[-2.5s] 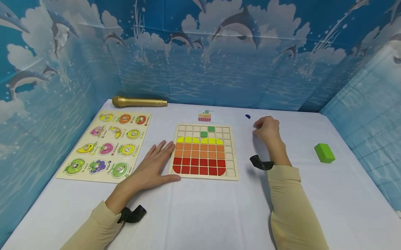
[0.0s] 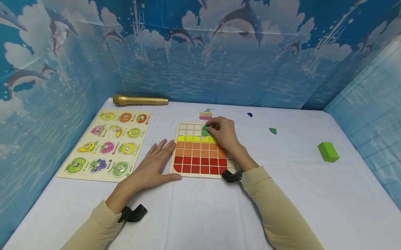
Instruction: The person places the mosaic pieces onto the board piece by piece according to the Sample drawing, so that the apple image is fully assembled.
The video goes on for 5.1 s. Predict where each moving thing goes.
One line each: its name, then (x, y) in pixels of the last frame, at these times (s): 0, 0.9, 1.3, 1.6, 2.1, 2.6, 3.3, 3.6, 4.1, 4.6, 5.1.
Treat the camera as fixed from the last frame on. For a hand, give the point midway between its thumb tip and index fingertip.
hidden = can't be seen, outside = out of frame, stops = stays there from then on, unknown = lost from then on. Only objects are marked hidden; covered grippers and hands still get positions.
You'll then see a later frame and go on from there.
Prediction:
green quarter-circle mosaic piece: (273, 131) (273, 131) hidden hidden hidden (266, 129) (231, 128) (221, 130) (213, 132) stops
right hand: (212, 127) (236, 120) (259, 121) (277, 119) (278, 128) (270, 128) (239, 126) (229, 128) (223, 130) (219, 134) (233, 124)

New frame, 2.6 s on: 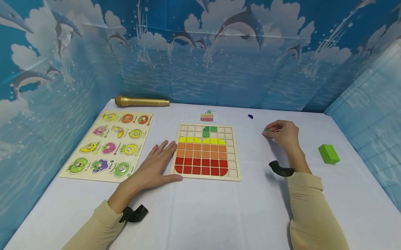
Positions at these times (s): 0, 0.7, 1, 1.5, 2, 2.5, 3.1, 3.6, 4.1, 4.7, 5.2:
green quarter-circle mosaic piece: (266, 131) (232, 129) (222, 132) (214, 134) stops
small dark blue mosaic piece: (251, 116) (251, 116) (251, 116) (251, 116) (251, 116) (251, 116) (251, 116) hidden hidden (221, 125) (202, 134)
right hand: (271, 129) (240, 127) (230, 129) (224, 132) (220, 135) (234, 125) (254, 115) (253, 119) (252, 122) (229, 124) (209, 133)

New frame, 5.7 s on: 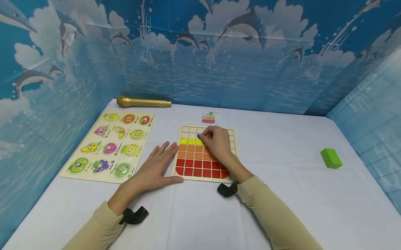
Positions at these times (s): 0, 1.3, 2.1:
right hand: (207, 136) (254, 143) unknown

